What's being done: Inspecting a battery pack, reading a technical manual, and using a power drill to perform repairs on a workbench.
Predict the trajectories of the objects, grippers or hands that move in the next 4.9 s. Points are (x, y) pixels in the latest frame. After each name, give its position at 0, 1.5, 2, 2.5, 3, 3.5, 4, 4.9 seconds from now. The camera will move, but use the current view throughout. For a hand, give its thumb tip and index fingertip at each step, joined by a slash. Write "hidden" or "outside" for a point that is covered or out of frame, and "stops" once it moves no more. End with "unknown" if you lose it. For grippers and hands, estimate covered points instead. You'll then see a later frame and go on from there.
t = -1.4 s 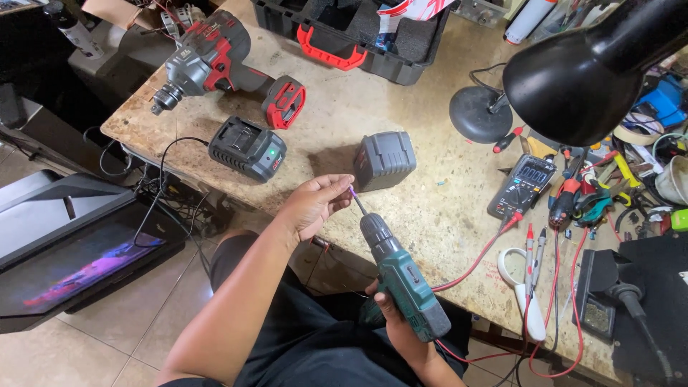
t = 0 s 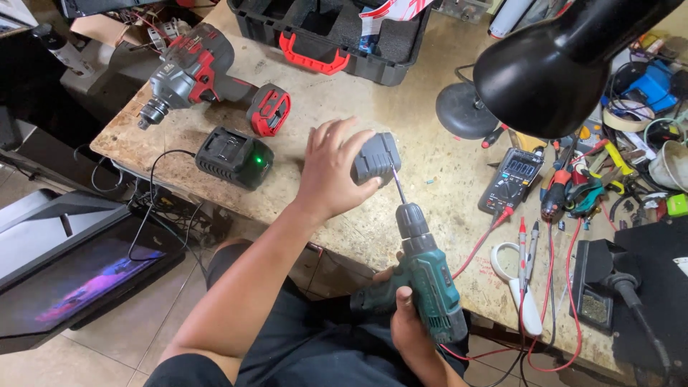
teal cordless drill: (427, 282) (419, 251) (419, 253) (490, 299) (439, 132) (394, 113) (402, 122) (402, 122)
grey battery pack: (373, 159) (376, 155) (378, 155) (381, 184) (379, 199) (378, 201) (378, 201) (398, 198)
black battery charger: (233, 157) (233, 157) (233, 157) (233, 157) (233, 157) (233, 157) (233, 157) (297, 198)
left hand: (378, 180)/(370, 133) (385, 177)/(386, 133) (386, 179)/(386, 133) (387, 214)/(399, 172) (373, 228)/(404, 220) (398, 257)/(394, 214) (231, 217)/(194, 182) (310, 228)/(293, 155)
right hand: (406, 289)/(382, 277) (400, 255)/(387, 242) (400, 257)/(387, 237) (466, 295)/(444, 291) (427, 165)/(433, 158) (397, 136)/(414, 106) (401, 203)/(420, 170) (400, 215)/(451, 180)

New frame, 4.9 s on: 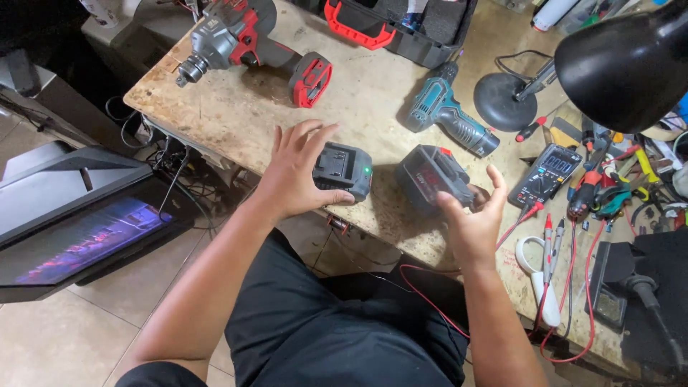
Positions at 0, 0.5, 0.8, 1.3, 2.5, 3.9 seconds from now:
grey battery pack: (433, 181) (378, 196) (337, 146) (307, 129) (313, 144) (342, 150)
black battery charger: (340, 170) (331, 181) (326, 189) (326, 189) (347, 174) (352, 183)
left hand: (349, 201)/(341, 125) (353, 216)/(364, 156) (328, 183)/(327, 133) (293, 166)/(297, 108) (329, 147)/(308, 106) (344, 128)/(327, 106)
right hand: (438, 197)/(492, 167) (426, 167)/(397, 168) (339, 197)/(335, 113) (301, 166)/(301, 98) (358, 210)/(361, 149) (359, 208)/(376, 135)

